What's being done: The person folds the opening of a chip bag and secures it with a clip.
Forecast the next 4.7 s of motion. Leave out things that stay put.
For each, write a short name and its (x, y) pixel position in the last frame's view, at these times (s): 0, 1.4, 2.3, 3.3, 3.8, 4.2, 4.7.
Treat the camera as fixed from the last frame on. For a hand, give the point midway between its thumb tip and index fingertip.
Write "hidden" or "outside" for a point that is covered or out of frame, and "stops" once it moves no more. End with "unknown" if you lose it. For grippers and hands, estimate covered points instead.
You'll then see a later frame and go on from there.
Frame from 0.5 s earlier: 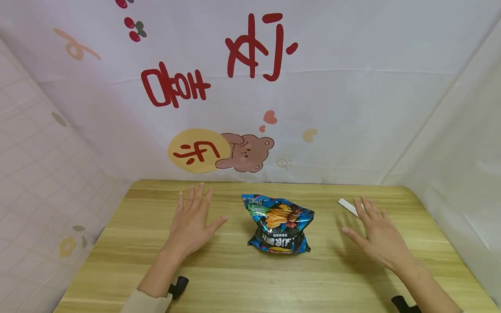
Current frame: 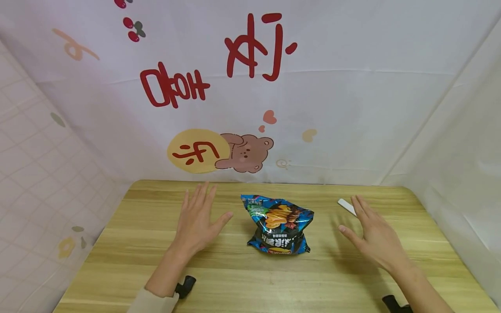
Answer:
left hand: (224, 199) (247, 196) (271, 199) (283, 200) stops
right hand: (348, 212) (327, 215) (316, 213) (307, 212) (306, 214) (309, 214) (310, 216)

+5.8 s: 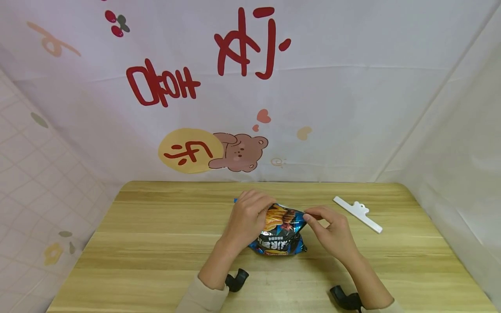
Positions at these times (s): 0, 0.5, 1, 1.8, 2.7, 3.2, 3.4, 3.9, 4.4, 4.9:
right hand: (306, 217) (306, 216) (304, 217) (303, 218) (304, 219) (306, 220) (306, 220) (306, 219) (327, 205) (342, 195)

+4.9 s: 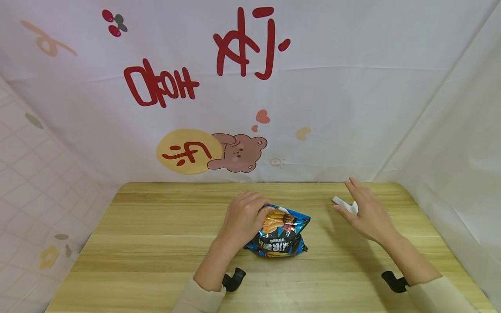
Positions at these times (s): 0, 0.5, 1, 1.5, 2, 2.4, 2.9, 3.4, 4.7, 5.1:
white bag clip: (355, 211) (355, 211) (355, 213) (356, 214) (356, 215) (357, 216) (358, 205) (350, 201) (320, 211) (308, 213)
right hand: (341, 195) (347, 199) (353, 208) (357, 209) (355, 210) (357, 215) (359, 204) (352, 201) (326, 214) (316, 217)

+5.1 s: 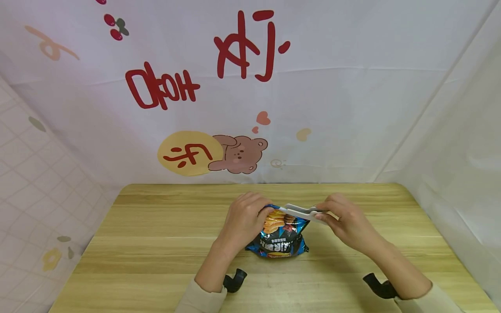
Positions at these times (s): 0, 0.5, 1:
white bag clip: (309, 214) (300, 214) (295, 214)
right hand: (317, 217) (307, 216) (300, 215)

